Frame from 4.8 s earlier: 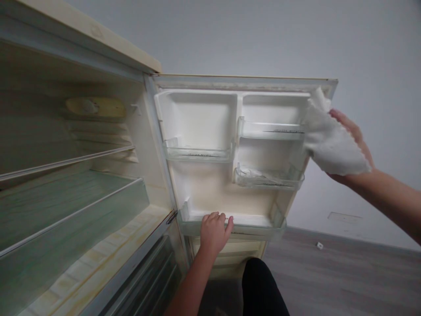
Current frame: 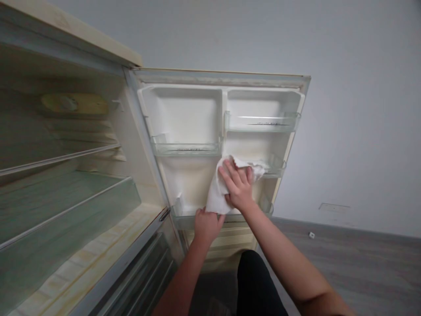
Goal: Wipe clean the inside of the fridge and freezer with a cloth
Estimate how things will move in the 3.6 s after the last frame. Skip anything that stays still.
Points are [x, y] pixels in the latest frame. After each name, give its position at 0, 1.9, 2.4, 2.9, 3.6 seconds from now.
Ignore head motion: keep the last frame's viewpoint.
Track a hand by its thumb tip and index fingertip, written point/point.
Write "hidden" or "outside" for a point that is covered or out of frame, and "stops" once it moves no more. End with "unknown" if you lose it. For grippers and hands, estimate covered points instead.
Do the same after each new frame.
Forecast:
white cleaning cloth: [225, 183] hidden hidden [178, 193] [174, 209]

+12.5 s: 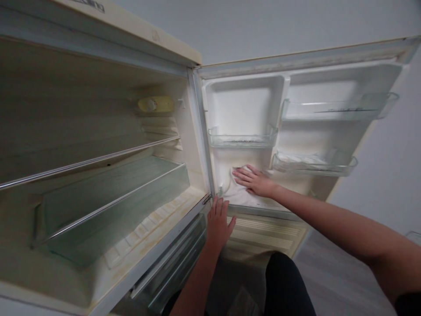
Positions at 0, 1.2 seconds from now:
white cleaning cloth: [242, 189] [233, 188]
right hand: [246, 188]/[235, 180] [232, 189]/[223, 178]

